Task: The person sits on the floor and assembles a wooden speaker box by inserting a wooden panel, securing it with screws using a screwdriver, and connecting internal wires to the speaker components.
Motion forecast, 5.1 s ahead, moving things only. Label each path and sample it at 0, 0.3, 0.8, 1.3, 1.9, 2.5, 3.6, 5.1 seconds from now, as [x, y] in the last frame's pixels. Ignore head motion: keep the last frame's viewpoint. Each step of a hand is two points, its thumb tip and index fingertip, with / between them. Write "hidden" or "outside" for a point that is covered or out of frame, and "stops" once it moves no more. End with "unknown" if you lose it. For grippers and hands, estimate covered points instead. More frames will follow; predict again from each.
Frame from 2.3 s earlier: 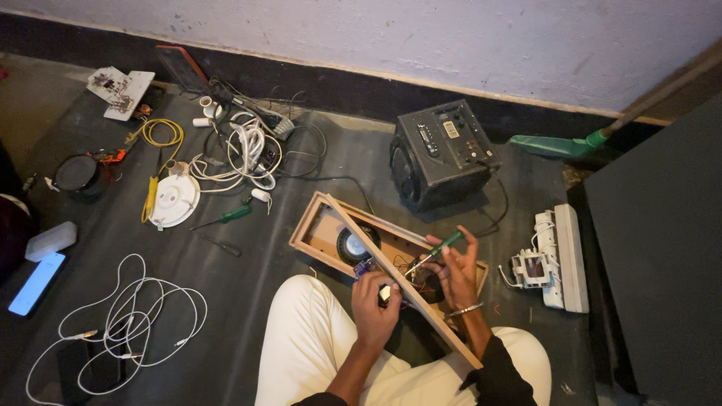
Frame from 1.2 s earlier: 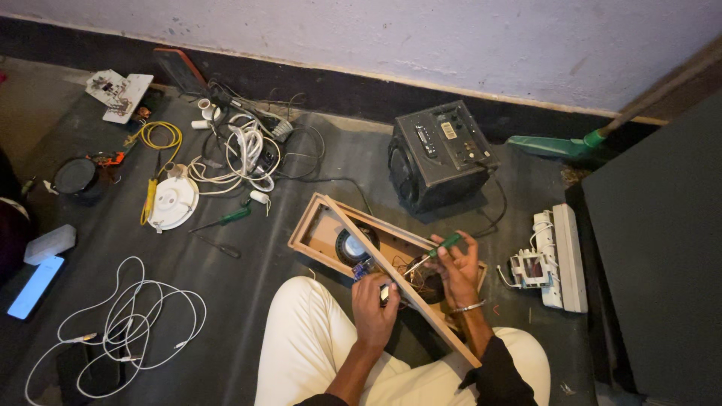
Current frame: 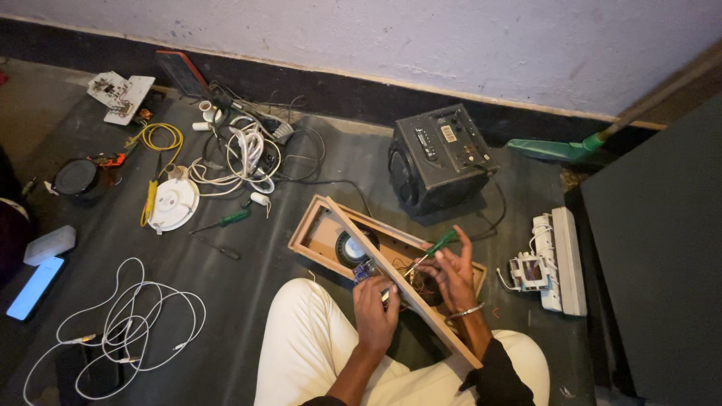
green-handled screwdriver: [433, 249] [431, 249] [432, 250] [435, 250] [429, 270] stops
small silver electronic module: [386, 295] [384, 294] [381, 293] [380, 294] [382, 293] [394, 282] stops
left hand: [394, 289]/[389, 284] [390, 288]/[385, 280] [386, 286]/[382, 284] [382, 286]/[379, 282] [387, 284]/[385, 280] [348, 271]/[350, 272] [348, 283]/[348, 277] [405, 287]/[393, 274]
right hand: [439, 255]/[456, 228] [436, 256]/[456, 226] [434, 256]/[453, 229] [437, 254]/[457, 227] [424, 305]/[416, 270] [434, 291]/[417, 261] [435, 293]/[414, 264] [434, 291]/[412, 266]

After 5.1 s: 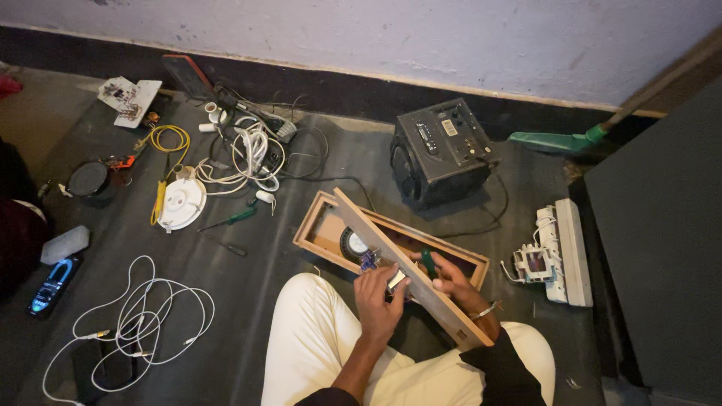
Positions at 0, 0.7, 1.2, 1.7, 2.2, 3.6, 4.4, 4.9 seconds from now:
long wooden panel: [408, 271] [410, 269] [409, 269] [402, 277] [397, 278] [396, 284] [402, 275] [409, 265]
green-handled screwdriver: [428, 263] [428, 262] [429, 260] [447, 251] [420, 265] [445, 255] [442, 256] [454, 261]
small silver electronic module: [396, 280] [390, 282] [392, 283] [390, 287] [388, 286] [380, 295] [381, 285] [380, 273]
left hand: [408, 280]/[396, 267] [398, 280]/[392, 266] [405, 289]/[391, 263] [401, 291]/[390, 274] [396, 295]/[386, 271] [399, 297]/[411, 295] [417, 304]/[416, 291] [425, 299]/[406, 274]
right hand: [437, 283]/[415, 259] [437, 280]/[414, 255] [437, 279]/[414, 254] [446, 251]/[441, 236] [410, 276]/[415, 262] [439, 252]/[428, 253] [425, 268]/[436, 251] [420, 273]/[432, 256]

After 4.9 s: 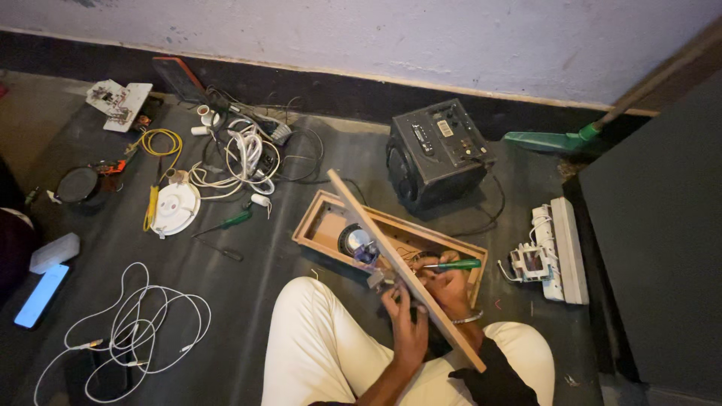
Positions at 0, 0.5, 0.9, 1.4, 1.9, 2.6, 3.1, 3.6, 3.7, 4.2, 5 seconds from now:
green-handled screwdriver: [450, 265] [444, 264] [446, 259] [450, 260] [450, 258] [450, 256] [450, 257] [448, 254] [449, 254] [447, 247] [453, 249]
small silver electronic module: [376, 279] [375, 266] [376, 264] [390, 267] [389, 260] [388, 262] [387, 263] [386, 268] [386, 267] [391, 266] [392, 266]
left hand: [422, 304]/[403, 279] [410, 293]/[413, 281] [381, 285]/[411, 277] [422, 295]/[408, 267] [426, 294]/[407, 267] [414, 293]/[405, 268] [414, 295]/[404, 269] [411, 297]/[404, 270] [411, 298]/[405, 271] [432, 305]/[409, 273] [432, 302]/[408, 274]
right hand: [416, 278]/[428, 260] [426, 262]/[428, 257] [429, 261]/[444, 252] [435, 258]/[448, 253] [435, 256]/[447, 249] [434, 256]/[448, 248] [434, 256]/[448, 247] [434, 254]/[451, 245] [435, 254]/[450, 246] [430, 256]/[482, 231] [446, 247]/[478, 232]

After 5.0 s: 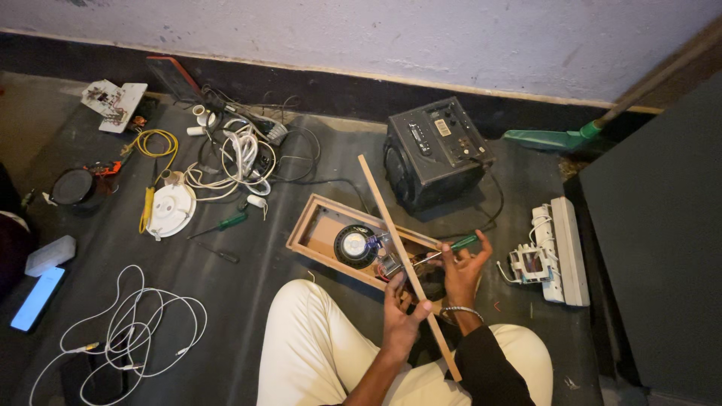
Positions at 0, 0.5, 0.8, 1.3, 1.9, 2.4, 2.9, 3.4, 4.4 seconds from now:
right hand: [444, 246]/[477, 231] [439, 248]/[475, 227] [437, 250]/[473, 227] [455, 246]/[478, 235] [459, 242]/[476, 234] [458, 242]/[473, 232] stops

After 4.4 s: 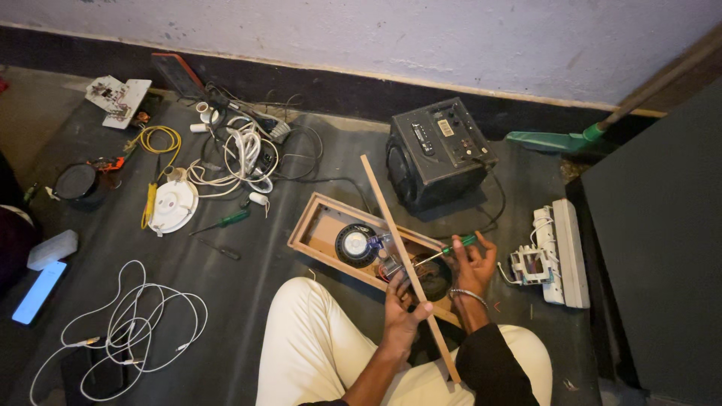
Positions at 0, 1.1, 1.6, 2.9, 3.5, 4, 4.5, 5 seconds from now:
left hand: [429, 304]/[405, 271] [427, 301]/[411, 274] [429, 300]/[408, 277] [430, 301]/[411, 277] [435, 302]/[403, 271] [420, 289]/[405, 265] [405, 273]/[403, 264] [408, 274]/[401, 262]

